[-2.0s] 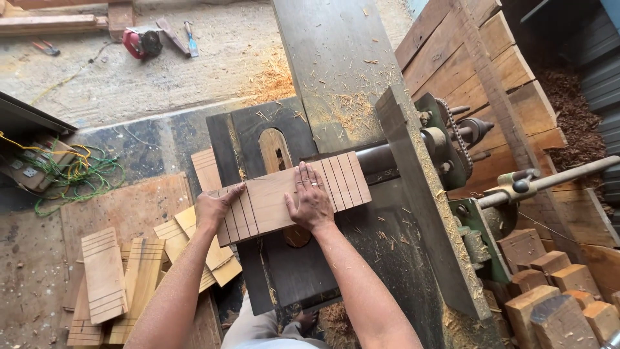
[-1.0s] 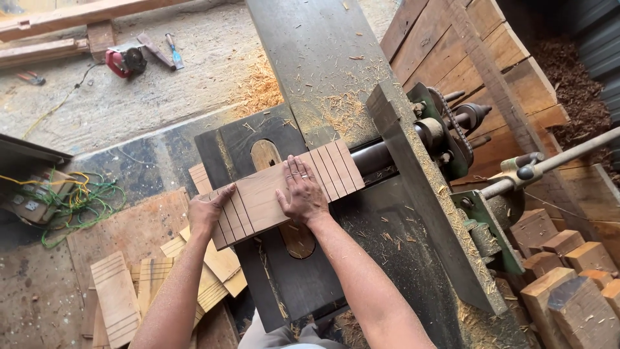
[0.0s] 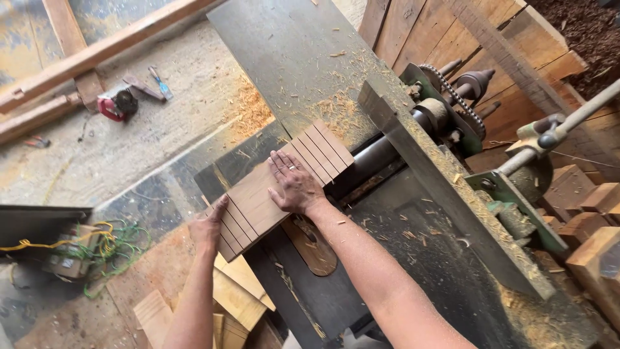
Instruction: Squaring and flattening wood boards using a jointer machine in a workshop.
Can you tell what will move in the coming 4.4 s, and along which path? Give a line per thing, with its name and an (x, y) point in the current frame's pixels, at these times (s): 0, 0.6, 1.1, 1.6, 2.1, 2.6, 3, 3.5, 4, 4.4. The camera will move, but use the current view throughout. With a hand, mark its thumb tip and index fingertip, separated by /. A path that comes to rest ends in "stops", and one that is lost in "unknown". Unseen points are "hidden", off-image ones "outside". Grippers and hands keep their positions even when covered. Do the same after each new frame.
pale wooden board with grooved ends: (277, 189) (260, 219) (309, 292) (304, 259) (297, 242) (288, 234) (285, 230) (282, 224) (281, 220) (276, 212)
left hand: (227, 202)/(210, 218) (254, 286)/(247, 295) (260, 306)/(225, 292) (251, 272)/(236, 263) (250, 247)/(236, 253) (240, 238)/(227, 244) (238, 233)/(222, 238) (234, 227)/(221, 238) (232, 225)/(218, 234) (229, 216)/(215, 227)
right hand: (271, 188)/(273, 156) (229, 254)/(248, 202) (332, 322)/(316, 280) (313, 277)/(309, 232) (304, 250)/(304, 210) (293, 239)/(293, 197) (290, 231)/(289, 191) (288, 225)/(286, 186) (286, 220)/(284, 183) (282, 212)/(280, 175)

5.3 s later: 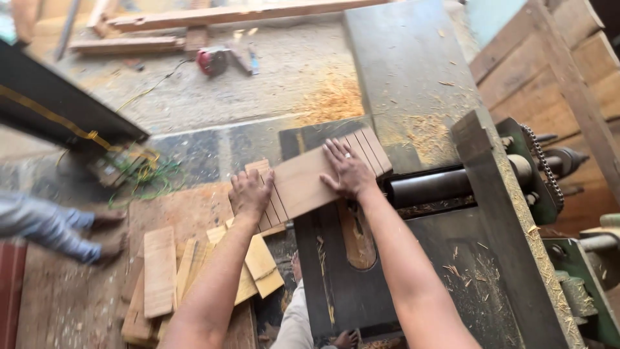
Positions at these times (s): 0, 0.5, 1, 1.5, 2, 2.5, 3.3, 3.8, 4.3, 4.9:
pale wooden board with grooved ends: (312, 180) (339, 279) (338, 231) (338, 220) (342, 210) (329, 201) (334, 189) (324, 187) (344, 303) (351, 257)
left hand: (273, 174)/(258, 180) (298, 257)/(281, 253) (302, 212)/(283, 211) (302, 201)/(281, 203) (303, 193)/(284, 193) (291, 186)/(271, 193) (295, 172)/(275, 178) (284, 177)/(267, 182) (316, 297)/(284, 276) (321, 252)/(289, 239)
right hand: (321, 175)/(328, 143) (351, 271)/(364, 243) (353, 224)/(363, 197) (351, 213)/(362, 186) (352, 204)/(364, 178) (338, 198)/(348, 171) (342, 183)/(353, 156) (331, 182)/(341, 154) (358, 297)/(370, 267) (362, 251)/(367, 231)

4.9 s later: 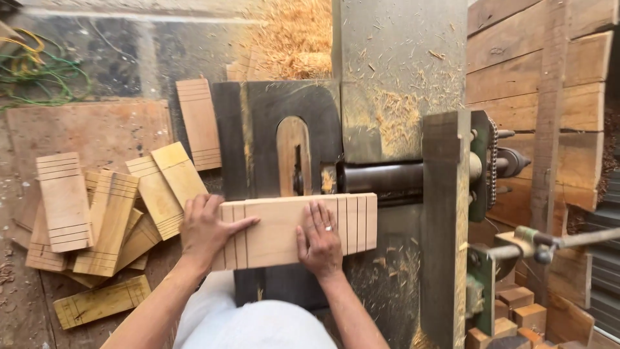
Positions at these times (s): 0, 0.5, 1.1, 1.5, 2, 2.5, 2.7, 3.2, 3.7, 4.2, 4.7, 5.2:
pale wooden board with grooved ends: (289, 232) (295, 214) (299, 208) (302, 207) (294, 211) (291, 212) (291, 211) (289, 206) (290, 201) (291, 196) (293, 191) (291, 185)
left hand: (257, 226)/(220, 207) (254, 206)/(218, 185) (257, 200)/(225, 182) (262, 198)/(229, 183) (253, 195)/(218, 187) (252, 195)/(218, 189) (251, 194)/(217, 189) (251, 190)/(216, 182) (251, 186)/(216, 178) (250, 179)/(216, 176) (251, 174)/(217, 174) (247, 167)/(215, 166)
right hand: (301, 227)/(309, 205) (308, 218)/(312, 199) (312, 212)/(316, 193) (309, 209)/(316, 187) (300, 203)/(307, 183) (300, 201)/(306, 180) (299, 200)/(305, 179) (299, 197)/(306, 176) (301, 193)/(305, 171) (302, 187)/(305, 164) (303, 181)/(306, 159) (304, 176)/(306, 154)

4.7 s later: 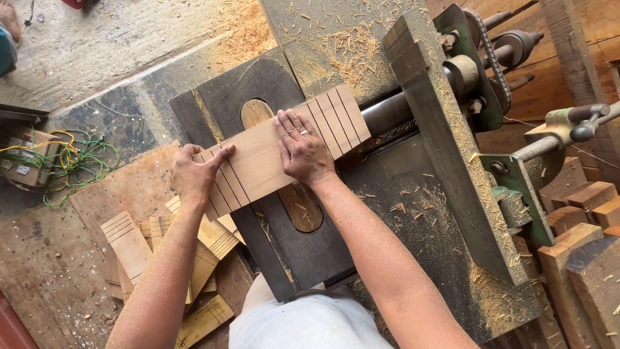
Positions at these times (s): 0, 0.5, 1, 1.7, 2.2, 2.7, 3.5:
pale wooden board with grooved ends: (279, 153) (279, 147) (274, 137) (225, 232) outside outside outside
left hand: (232, 150)/(207, 162) (229, 146)/(204, 157) (229, 140)/(202, 150) (217, 213)/(200, 221) outside outside outside
right hand: (282, 139)/(277, 117) (282, 134)/(275, 112) (279, 130)/(273, 105) (244, 176)/(233, 156) (281, 310)/(273, 293) (277, 311)/(268, 283) (285, 304)/(279, 264)

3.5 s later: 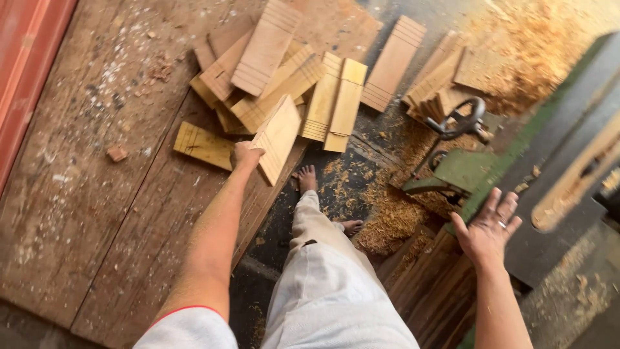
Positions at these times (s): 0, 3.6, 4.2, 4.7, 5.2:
pale wooden board with grooved ends: (276, 138) (262, 152) stops
long pinkish wooden board with grooved ends: (392, 63) hidden (520, 235) (557, 186) (572, 170)
right hand: (454, 214)/(502, 189) (454, 254)/(489, 250) (475, 231)/(495, 216) (529, 192)/(559, 173) (537, 167)/(574, 154)

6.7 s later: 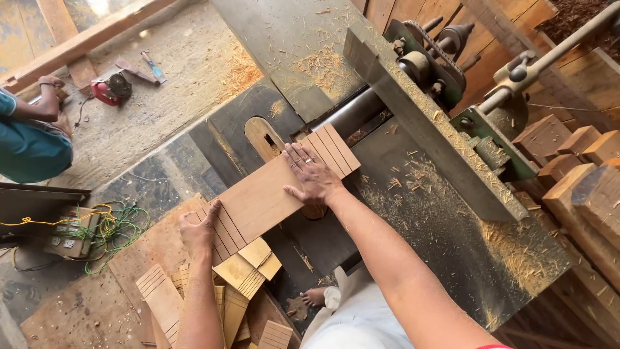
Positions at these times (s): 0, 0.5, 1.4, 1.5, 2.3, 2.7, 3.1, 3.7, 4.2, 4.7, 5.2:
long pinkish wooden board with grooved ends: (274, 192) (273, 188) (272, 184) (272, 182) (284, 186) (288, 183) (287, 179) (284, 172) (269, 191) (317, 233) (298, 201)
left hand: (219, 204)/(192, 214) (217, 201)/(190, 209) (217, 196)/(188, 206) (216, 197)/(187, 207) (231, 197)/(202, 206) (235, 194)/(210, 202) (234, 191)/(208, 201) (235, 187)/(209, 199) (219, 209)/(190, 221) (263, 239)/(233, 247) (250, 210)/(226, 221)
right hand: (284, 186)/(286, 149) (283, 183)/(286, 146) (284, 179)/(288, 143) (285, 179)/(287, 142) (298, 173)/(301, 142) (299, 172)/(305, 138) (297, 169)/(302, 135) (294, 159)/(297, 127) (283, 177)/(285, 145) (335, 217)/(338, 191) (318, 183)/(316, 165)

